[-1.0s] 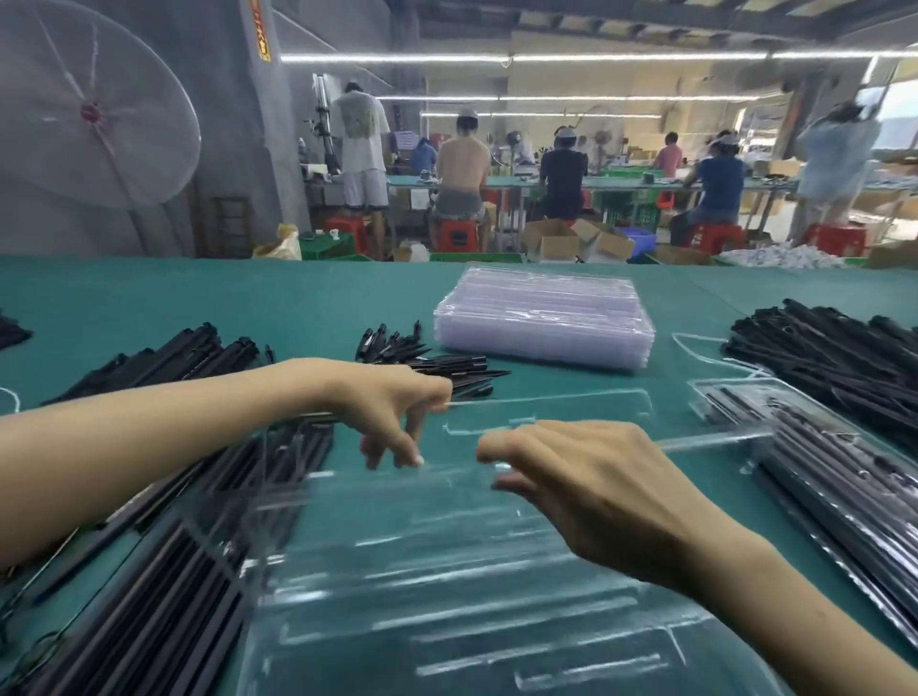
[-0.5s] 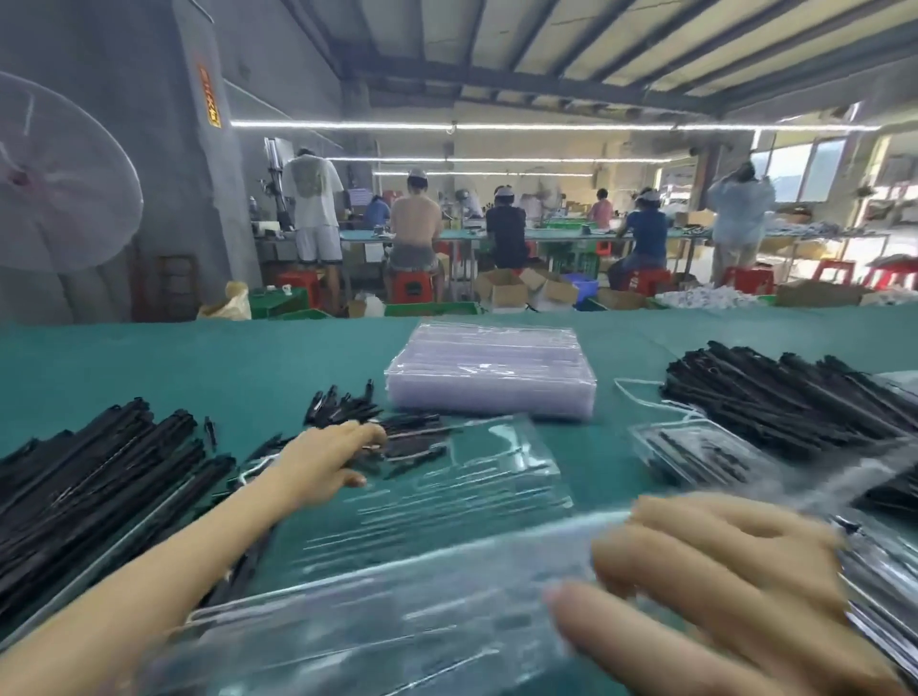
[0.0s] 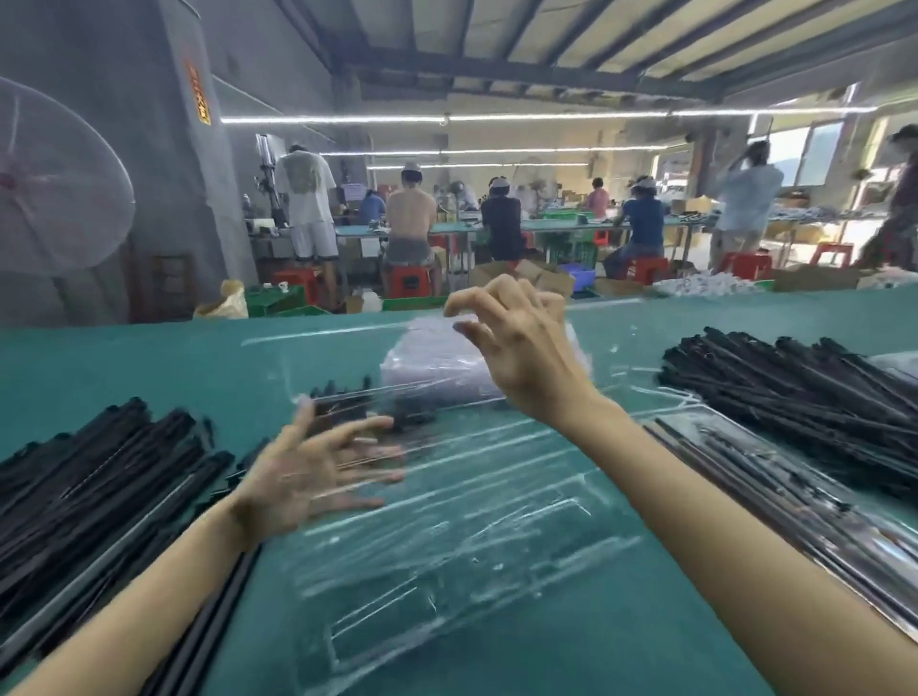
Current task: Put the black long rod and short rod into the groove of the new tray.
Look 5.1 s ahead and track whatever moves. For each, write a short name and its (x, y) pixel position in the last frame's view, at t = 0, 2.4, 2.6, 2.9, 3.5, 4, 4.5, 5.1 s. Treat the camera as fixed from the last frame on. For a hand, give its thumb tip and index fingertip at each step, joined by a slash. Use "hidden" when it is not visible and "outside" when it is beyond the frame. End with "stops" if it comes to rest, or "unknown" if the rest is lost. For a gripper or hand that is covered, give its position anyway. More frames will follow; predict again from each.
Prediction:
clear plastic clamshell tray: (459, 552) (459, 552) (459, 552) (472, 535) (493, 505) (491, 497) (495, 530) (490, 571)
clear plastic clamshell tray: (459, 445) hidden hidden (485, 346) stops
long black rod: hidden hidden hidden hidden hidden hidden (240, 604) (444, 522)

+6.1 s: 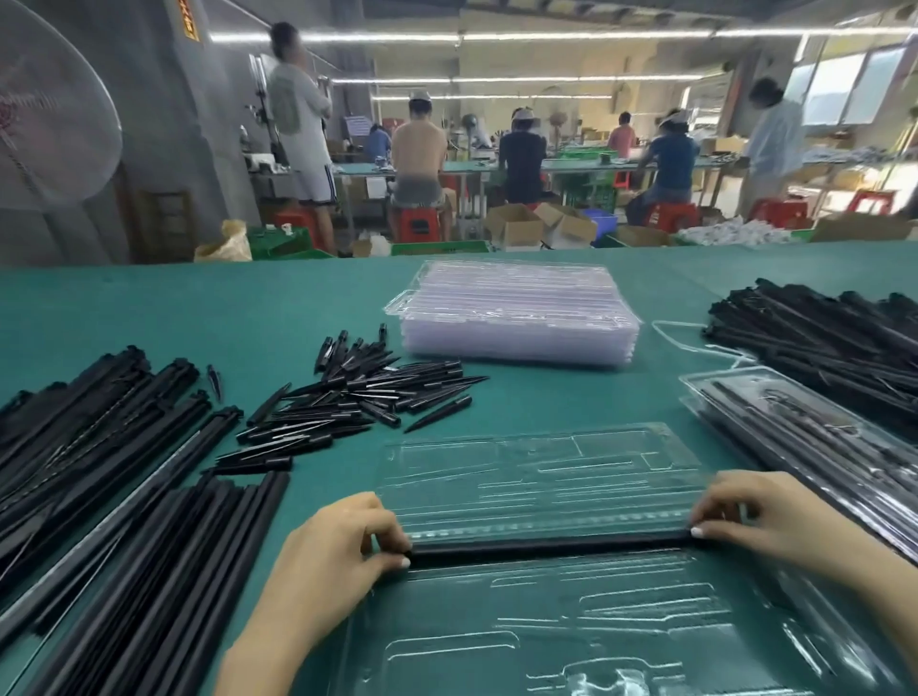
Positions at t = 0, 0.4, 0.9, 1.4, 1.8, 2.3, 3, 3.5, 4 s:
clear plastic clamshell tray: (552, 567) (552, 567) (552, 567) (552, 567) (552, 567) (525, 554) (531, 554) (538, 557) (538, 557)
long black rod: (549, 548) (553, 550) (541, 552) (542, 553) (544, 554) (524, 542) (537, 546) stops
short black pointed rod: hidden hidden hidden hidden hidden hidden (287, 446) (363, 425) (598, 513)
left hand: (410, 563)/(405, 564) (416, 555)/(414, 559) (390, 574)/(390, 564) (387, 553)/(381, 557) (401, 555)/(387, 546) (377, 534)/(343, 471) (286, 457)/(295, 441) (366, 380)/(356, 376) (613, 508)/(620, 492)
right hand: (695, 545)/(697, 540) (693, 559)/(686, 535) (695, 551)/(691, 538) (704, 555)/(712, 537) (699, 555)/(710, 536) (673, 552)/(706, 544) (661, 496)/(697, 526) (664, 496)/(702, 527) (626, 546)/(617, 528)

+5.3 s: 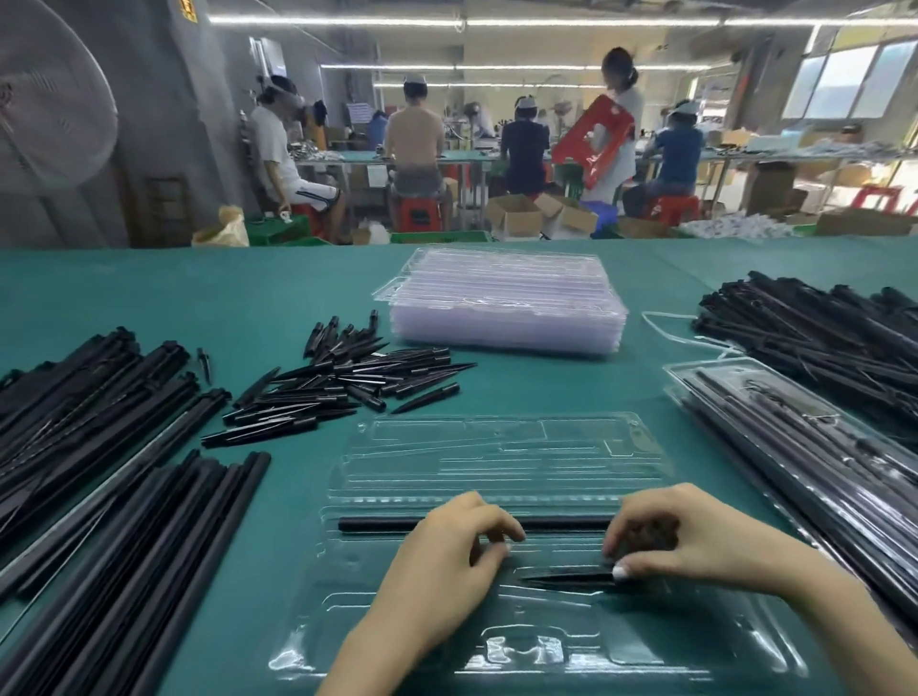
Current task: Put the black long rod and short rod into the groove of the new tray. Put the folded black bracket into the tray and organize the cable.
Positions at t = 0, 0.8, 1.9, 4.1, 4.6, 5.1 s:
short black pointed rod: (581, 580) (559, 581) stops
folded black bracket with cable: hidden (69, 520) (84, 531) (464, 487) (499, 562) (495, 544)
left hand: (511, 533)/(532, 533) (117, 479)/(108, 462) (127, 482)/(103, 492) (799, 612)/(775, 612) (667, 670)/(543, 618) (506, 498)/(518, 463)
right hand: (608, 577)/(604, 555) (522, 534)/(526, 540) (239, 588)/(256, 605) unknown

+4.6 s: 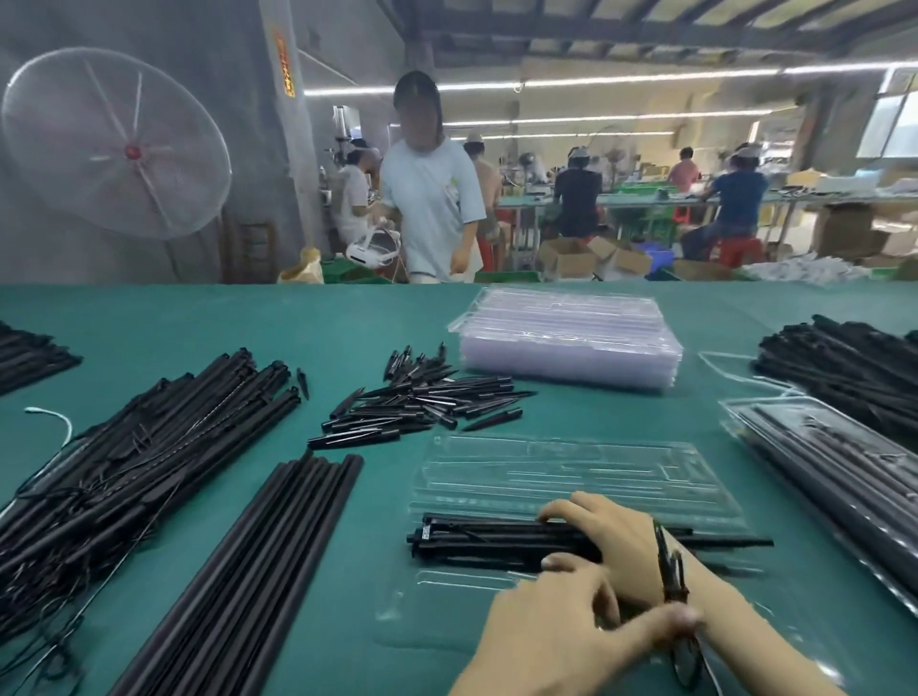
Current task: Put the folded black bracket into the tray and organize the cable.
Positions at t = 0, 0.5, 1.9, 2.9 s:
left hand: (720, 621)/(610, 601) (577, 495)/(586, 469) (517, 592)/(512, 563) (510, 556)/(524, 550)

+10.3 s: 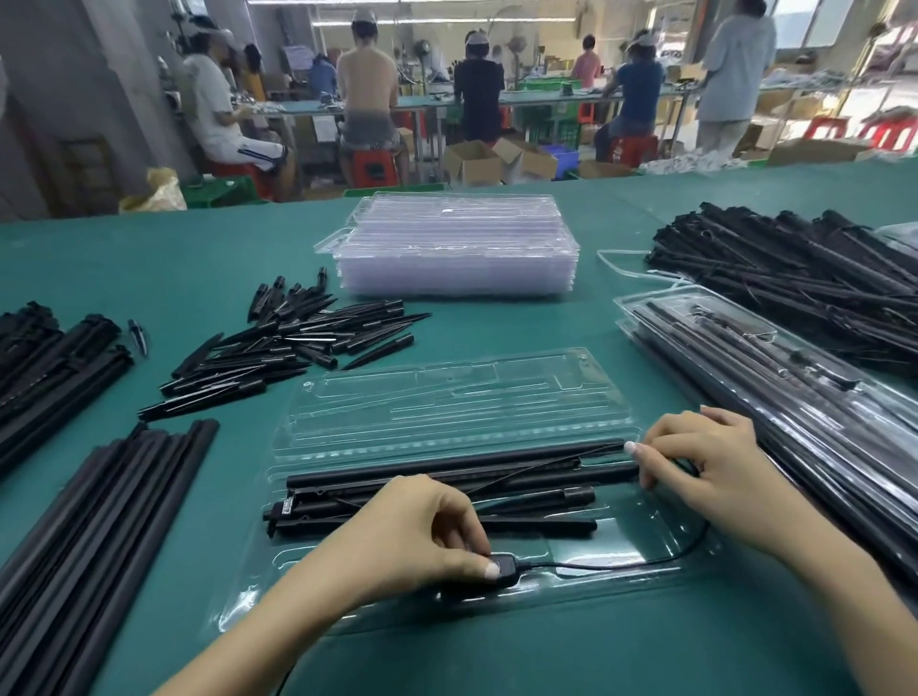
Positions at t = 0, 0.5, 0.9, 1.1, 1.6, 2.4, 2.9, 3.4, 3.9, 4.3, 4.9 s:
left hand: (505, 578)/(491, 559) (491, 638)/(492, 610) (367, 596)/(389, 567) (301, 622)/(344, 584) (244, 628)/(256, 557) (104, 501)/(226, 494) (464, 560)/(474, 546) (509, 574)/(520, 571) (462, 551)/(517, 531) (465, 551)/(537, 538) (385, 502)/(395, 499)
right hand: (633, 453)/(649, 495) (625, 450)/(616, 453) (593, 477)/(580, 456) (591, 477)/(579, 457) (591, 476)/(579, 457) (592, 476)/(578, 460) (591, 475)/(579, 459) (591, 475)/(580, 462) (590, 473)/(578, 458) (628, 439)/(610, 426) (643, 467)/(649, 461)

